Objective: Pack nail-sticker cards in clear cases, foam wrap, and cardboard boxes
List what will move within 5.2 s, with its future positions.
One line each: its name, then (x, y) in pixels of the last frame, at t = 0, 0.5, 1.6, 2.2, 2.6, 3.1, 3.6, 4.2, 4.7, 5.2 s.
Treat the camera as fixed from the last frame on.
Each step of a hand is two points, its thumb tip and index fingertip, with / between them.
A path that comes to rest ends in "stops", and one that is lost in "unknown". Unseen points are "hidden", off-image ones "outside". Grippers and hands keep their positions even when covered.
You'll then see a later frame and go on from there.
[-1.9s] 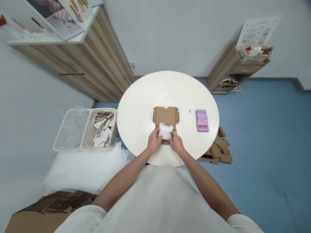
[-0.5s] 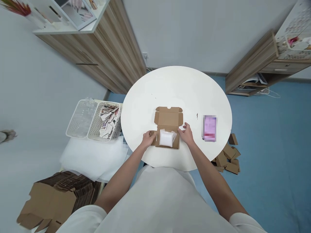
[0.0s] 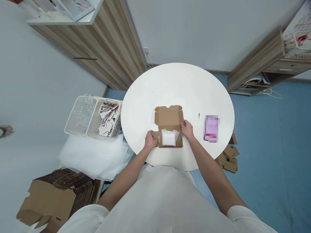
brown cardboard mailer box: (170, 127) (167, 128) (170, 138) (167, 137) (166, 139) (166, 141) (170, 142) (173, 139) (175, 136) (170, 132)
left hand: (158, 139)/(153, 132) (157, 139)/(154, 130) (156, 139)/(158, 136) (155, 141)/(157, 134) (154, 144)/(156, 137) (157, 147)/(156, 136) (154, 150)/(154, 141) (150, 150)/(152, 140) (150, 142)/(150, 131) (146, 138)/(151, 133)
right hand: (182, 124)/(180, 123) (178, 126)/(178, 122) (178, 142)/(178, 137) (178, 146)/(179, 136) (181, 151)/(179, 138) (176, 149)/(180, 139) (170, 161)/(178, 147) (170, 160)/(178, 149) unknown

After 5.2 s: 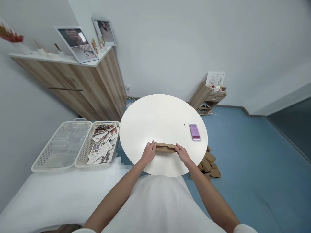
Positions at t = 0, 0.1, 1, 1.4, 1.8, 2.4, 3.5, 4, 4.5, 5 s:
brown cardboard mailer box: (165, 148) (164, 150) (169, 159) (171, 157) (200, 167) (206, 161) stops
left hand: (155, 146)/(156, 143) (156, 148)/(157, 144) (166, 163)/(164, 154) (180, 156)/(175, 150) (218, 163)/(212, 152) (221, 163)/(220, 155) (180, 166)/(179, 162) (146, 172)/(144, 168) (136, 186)/(134, 183) (114, 207)/(113, 201)
right hand: (176, 148)/(175, 145) (176, 150)/(176, 145) (183, 164)/(186, 154) (193, 159)/(194, 153) (226, 169)/(228, 167) (230, 172)/(234, 170) (191, 143)/(191, 137) (159, 158)/(155, 150) (147, 166)/(142, 163) (123, 187)/(117, 185)

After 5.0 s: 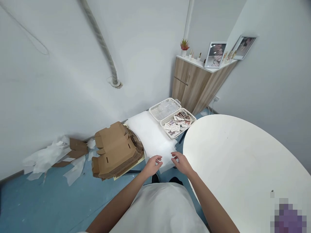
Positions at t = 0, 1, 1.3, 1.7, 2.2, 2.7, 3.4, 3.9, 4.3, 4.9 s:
nail-sticker card: hidden (177, 119) (178, 120) (176, 120) (174, 136) (191, 165) (233, 194) (240, 202) (244, 203) (246, 199)
left hand: (163, 163)/(163, 159) (177, 122)/(177, 120) (179, 121)/(179, 119) (176, 124)/(177, 121) (171, 141)/(172, 137) (184, 164)/(186, 160) (230, 188)/(229, 188) (235, 188)/(232, 183) (245, 195)/(242, 195) (241, 204)/(239, 202)
right hand: (173, 159)/(171, 154) (180, 122)/(182, 120) (179, 123)/(180, 122) (175, 127)/(176, 123) (176, 141)/(176, 138) (198, 172)/(193, 170) (246, 213)/(240, 205) (251, 214)/(246, 213) (257, 212)/(249, 206) (259, 214)/(258, 209)

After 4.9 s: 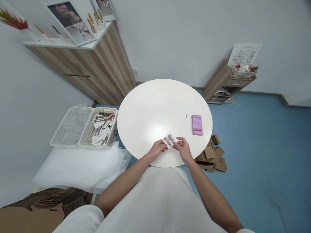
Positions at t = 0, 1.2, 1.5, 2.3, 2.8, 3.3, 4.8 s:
nail-sticker card: (169, 140) (156, 141) (142, 140) (135, 140) (129, 131) stops
left hand: (168, 146)/(168, 145) (154, 147)/(152, 137) (139, 146)/(138, 136) (132, 146)/(132, 138) (127, 138)/(126, 130) (126, 138)/(124, 130) (87, 212)/(90, 195)
right hand: (176, 143)/(177, 139) (162, 147)/(161, 135) (145, 145)/(146, 134) (135, 147)/(140, 137) (129, 137)/(134, 129) (129, 136)/(134, 129) (109, 185)/(107, 181)

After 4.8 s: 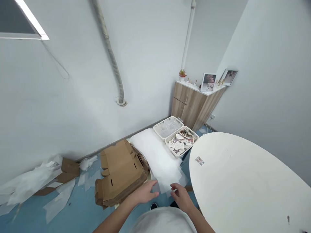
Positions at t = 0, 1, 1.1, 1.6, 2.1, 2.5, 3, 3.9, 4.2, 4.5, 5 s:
clear plastic hinged case: hidden (169, 132) (169, 132) (168, 133) (164, 136) (169, 146) (191, 171) (261, 225) (259, 224) (258, 223) (259, 221)
left hand: (159, 196)/(159, 183) (167, 136)/(167, 132) (167, 135)/(168, 130) (167, 136)/(168, 132) (163, 138)/(162, 131) (165, 147)/(165, 146) (187, 173)/(186, 173) (256, 220)/(248, 209) (255, 215)/(247, 207) (254, 214)/(248, 208) (249, 225)/(254, 207)
right hand: (173, 193)/(170, 187) (172, 136)/(172, 132) (171, 135)/(172, 131) (170, 135)/(170, 134) (168, 136)/(166, 134) (173, 143)/(174, 137) (200, 178)/(200, 173) outside outside outside/(265, 229) outside/(265, 227)

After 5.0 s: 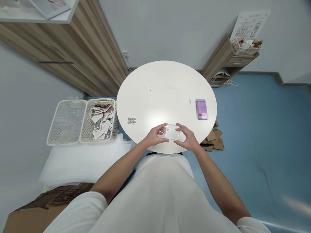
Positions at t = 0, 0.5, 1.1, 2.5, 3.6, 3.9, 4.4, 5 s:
clear plastic hinged case: (172, 132) (174, 131) (171, 129) (169, 130) (172, 124) stops
left hand: (169, 141)/(168, 124) (170, 141)/(170, 125) (167, 139)/(165, 128) (167, 139)/(164, 133) (154, 142)/(154, 135) (130, 129)/(129, 121) (131, 127)/(130, 118) (130, 127)/(130, 117)
right hand: (176, 142)/(176, 131) (178, 141)/(178, 131) (178, 126)/(175, 125) (175, 138)/(176, 132) (177, 133)/(179, 126) (146, 129)/(146, 122) (136, 126)/(136, 116) (136, 126)/(136, 118)

